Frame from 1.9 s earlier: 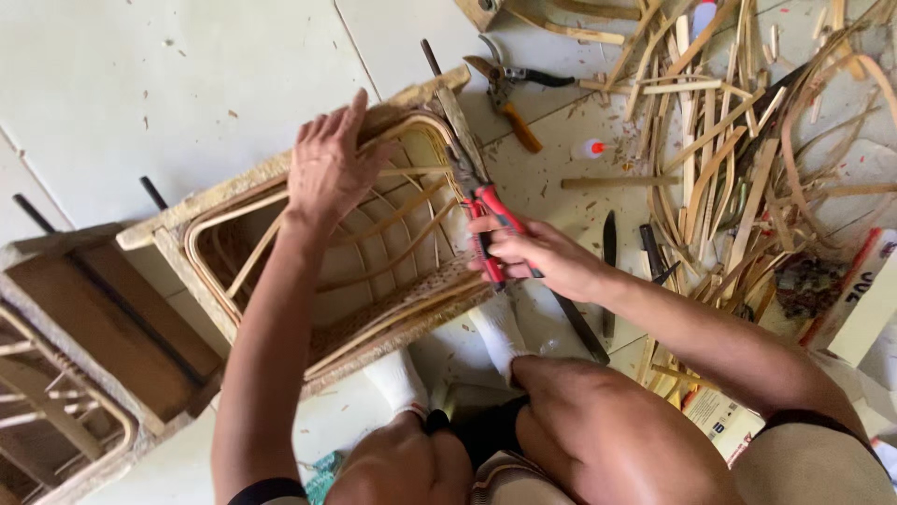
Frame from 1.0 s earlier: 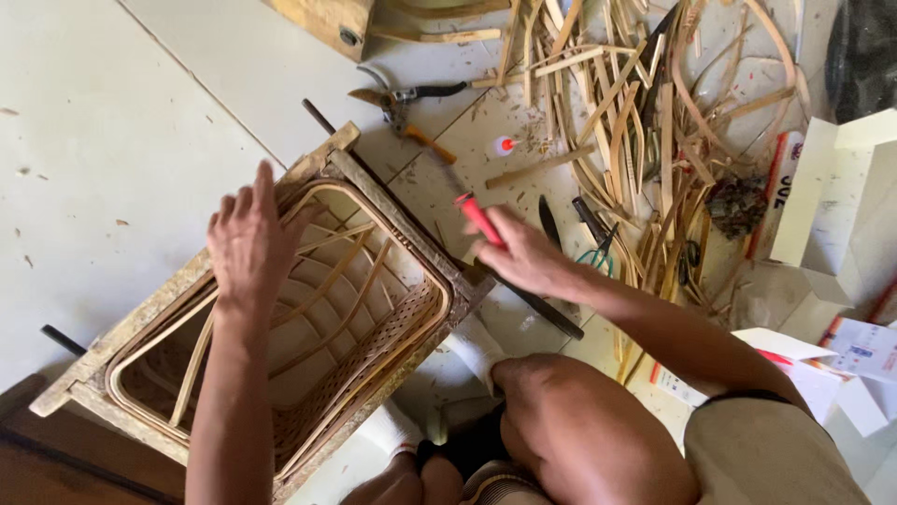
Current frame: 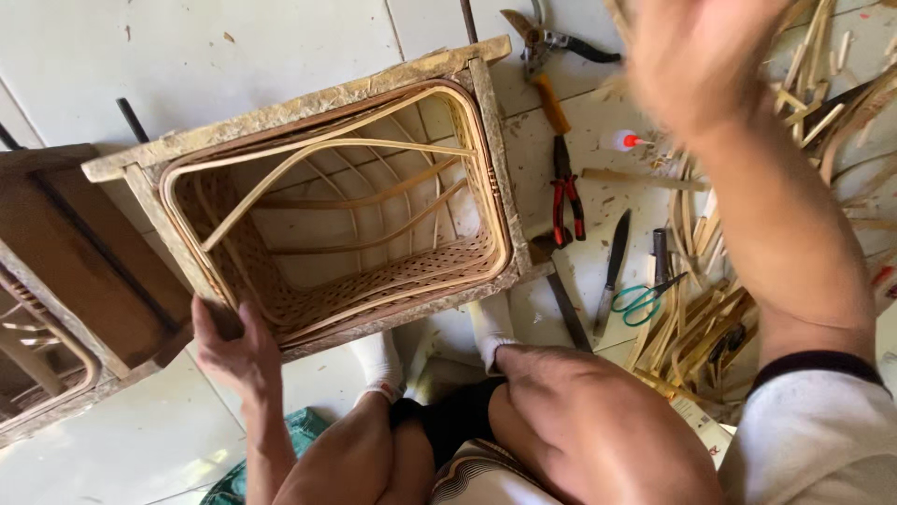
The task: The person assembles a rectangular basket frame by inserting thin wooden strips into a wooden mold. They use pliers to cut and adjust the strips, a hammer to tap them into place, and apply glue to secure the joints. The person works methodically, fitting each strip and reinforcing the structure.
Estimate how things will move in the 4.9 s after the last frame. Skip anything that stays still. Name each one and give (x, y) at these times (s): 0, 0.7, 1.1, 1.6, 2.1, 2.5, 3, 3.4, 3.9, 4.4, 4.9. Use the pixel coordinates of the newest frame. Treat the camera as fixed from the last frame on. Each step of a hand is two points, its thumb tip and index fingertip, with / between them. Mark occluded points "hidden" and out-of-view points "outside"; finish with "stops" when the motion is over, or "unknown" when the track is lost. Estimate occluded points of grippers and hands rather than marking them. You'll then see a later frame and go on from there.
wooden mold with woven basket: (329, 208) (335, 213) (337, 209) (358, 199) (310, 225) (315, 228) (334, 202) (346, 198) stops
long thin wooden strip: hidden (295, 210) (298, 207) (321, 199) (338, 199) (312, 187) stops
long thin wooden strip: hidden hidden hidden hidden hidden hidden (625, 93) (288, 239) (301, 240) (312, 234) (331, 226)
left hand: (238, 299)/(219, 294) (229, 280)/(190, 272) (230, 282)/(189, 268) (225, 277)/(210, 249) (207, 297)/(142, 298) (215, 298)/(190, 285) (228, 286)/(181, 281) (237, 283)/(189, 279) (237, 281)/(184, 278) (237, 285)/(188, 276) (223, 282)/(210, 257)

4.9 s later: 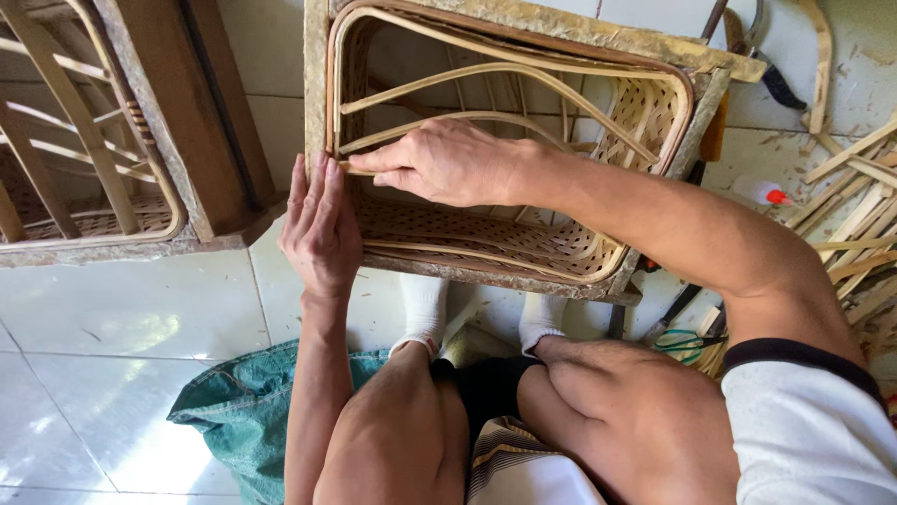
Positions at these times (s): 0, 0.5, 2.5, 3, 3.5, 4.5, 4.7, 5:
wooden mold with woven basket: (498, 147) (486, 137) (454, 157) (437, 149) (441, 161) (462, 164) (449, 160) (441, 162)
long thin wooden strip: (469, 171) (471, 171) (530, 190) (565, 214) stops
short pale wooden strip: hidden hidden hidden (725, 265) (629, 200) (607, 190) (609, 189) (614, 196)
left hand: (334, 186)/(336, 157) (328, 178)/(330, 152) (517, 216)/(531, 135) (472, 270)/(510, 235) (486, 283)/(511, 261) (513, 197)/(531, 165) (559, 99)/(519, 34) (545, 93)/(496, 52)
right hand: (376, 185)/(346, 166) (369, 168)/(374, 144) unknown

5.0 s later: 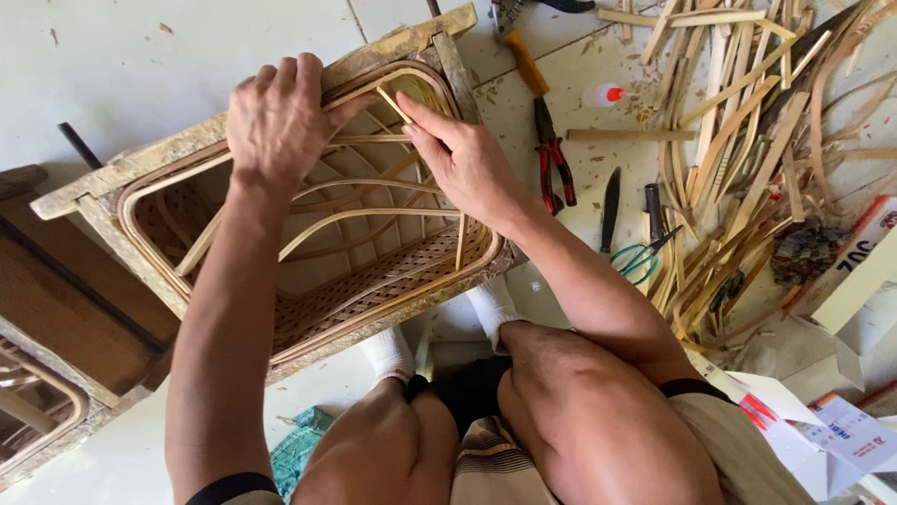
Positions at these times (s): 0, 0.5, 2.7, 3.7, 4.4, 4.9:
wooden mold with woven basket: (308, 210) (304, 204) (322, 194) (339, 187) (339, 205) (336, 215)
short pale wooden strip: (446, 166) (445, 168) (465, 128) stops
short tan wooden strip: hidden hidden (604, 164) (391, 167) (413, 188) (409, 164)
left hand: (363, 103)/(300, 92) (360, 100)/(298, 87) (398, 315)/(375, 281) (343, 176)/(305, 130) (288, 121)/(314, 92) (247, 167)/(203, 178)
right hand: (408, 134)/(400, 95) (404, 133)/(395, 96) (598, 49)/(589, 23) (349, 131)/(333, 98) (339, 155)/(323, 123) (630, 33)/outside

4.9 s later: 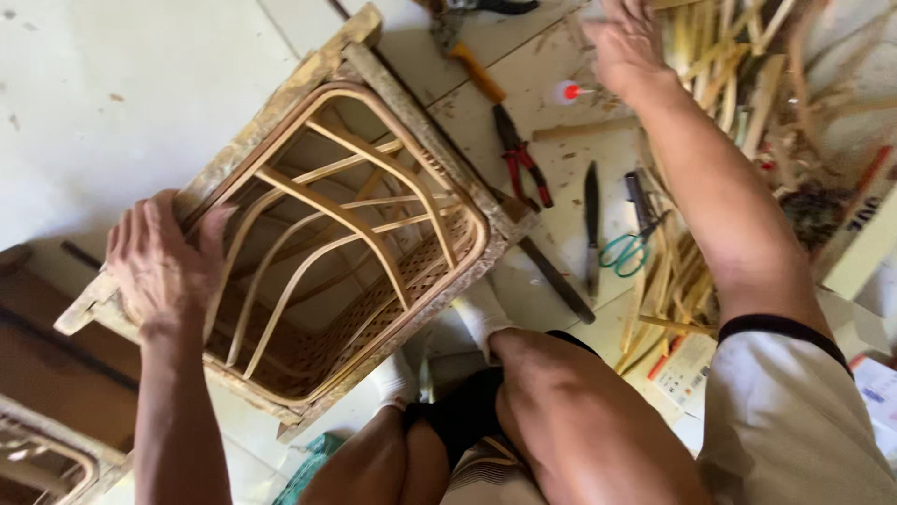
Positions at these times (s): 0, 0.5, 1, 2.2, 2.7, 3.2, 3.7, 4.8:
wooden mold with woven basket: (315, 245) (330, 222) (329, 215) (315, 246) (300, 243) (323, 213) (354, 180) (327, 209)
short pale wooden strip: hidden (527, 135) (309, 236) (309, 260) (320, 241) stops
short wooden strip: hidden hidden hidden hidden hidden (619, 107) (307, 243) (542, 109)
left hand: (219, 213)/(180, 227) (222, 202)/(180, 196) (391, 353)/(363, 316) (199, 211)/(211, 187) (336, 395)/(316, 375) (368, 366)/(348, 342) (387, 346)/(363, 325) (183, 250)/(139, 230)
right hand: (588, 26)/outside (487, 51)/outside (277, 207)/(255, 169) (240, 251)/(216, 217) unknown

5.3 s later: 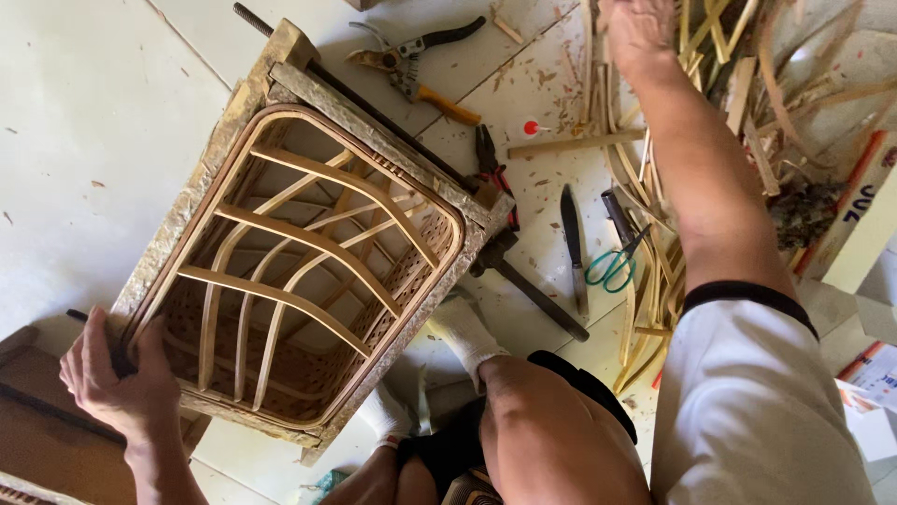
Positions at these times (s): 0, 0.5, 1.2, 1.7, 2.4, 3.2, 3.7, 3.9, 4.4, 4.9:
wooden mold with woven basket: (294, 267) (299, 245) (318, 234) (309, 230) (325, 224) (287, 238) (295, 247) stops
hammer: (530, 289) (530, 289) (530, 289) (530, 289) (530, 289) (514, 254) (541, 285) (455, 331) (448, 315) (471, 290)
short brown wooden strip: hidden hidden (268, 288) (271, 290) (275, 296) (249, 314) stops
left hand: (149, 335)/(106, 323) (278, 370)/(244, 351) (370, 379)/(343, 360) (344, 371)/(321, 349) (154, 281)/(169, 257) (355, 382)/(345, 365) (354, 380)/(348, 356) (354, 378)/(348, 354) (359, 371)/(341, 354) (352, 387)/(314, 376)

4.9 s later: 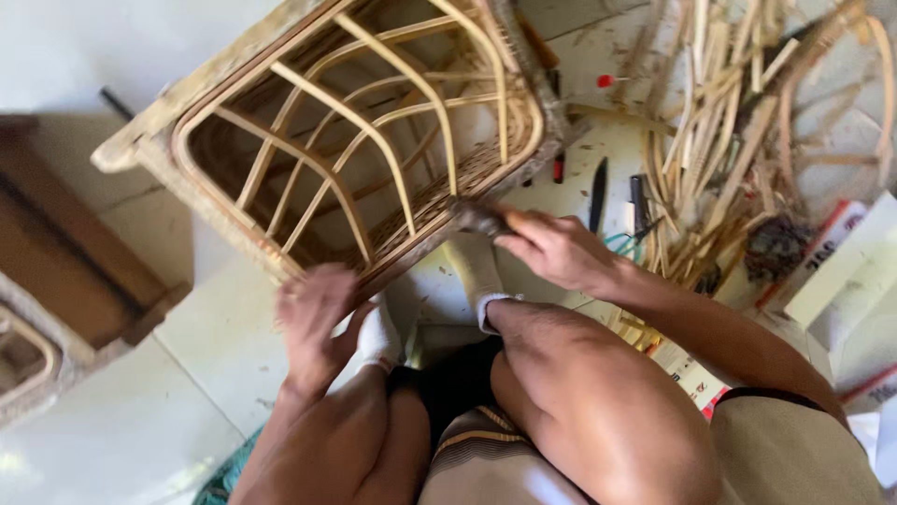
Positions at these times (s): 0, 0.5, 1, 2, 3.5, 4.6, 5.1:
wooden mold with woven basket: (357, 133) (346, 139) (348, 145) (389, 110) (363, 142) (348, 142) (357, 137)
hammer: (512, 227) (579, 198) (541, 206) (298, 203) outside outside hidden
left hand: (363, 299)/(337, 270) (316, 296)/(286, 260) (309, 294)/(287, 261) (256, 262)/(297, 239) (253, 238)/(218, 211) (366, 297)/(344, 273) (369, 291)/(346, 269)
right hand: (511, 240)/(506, 211) (572, 207)/(568, 184) (534, 227)/(534, 191) (289, 235)/(259, 194) outside outside outside

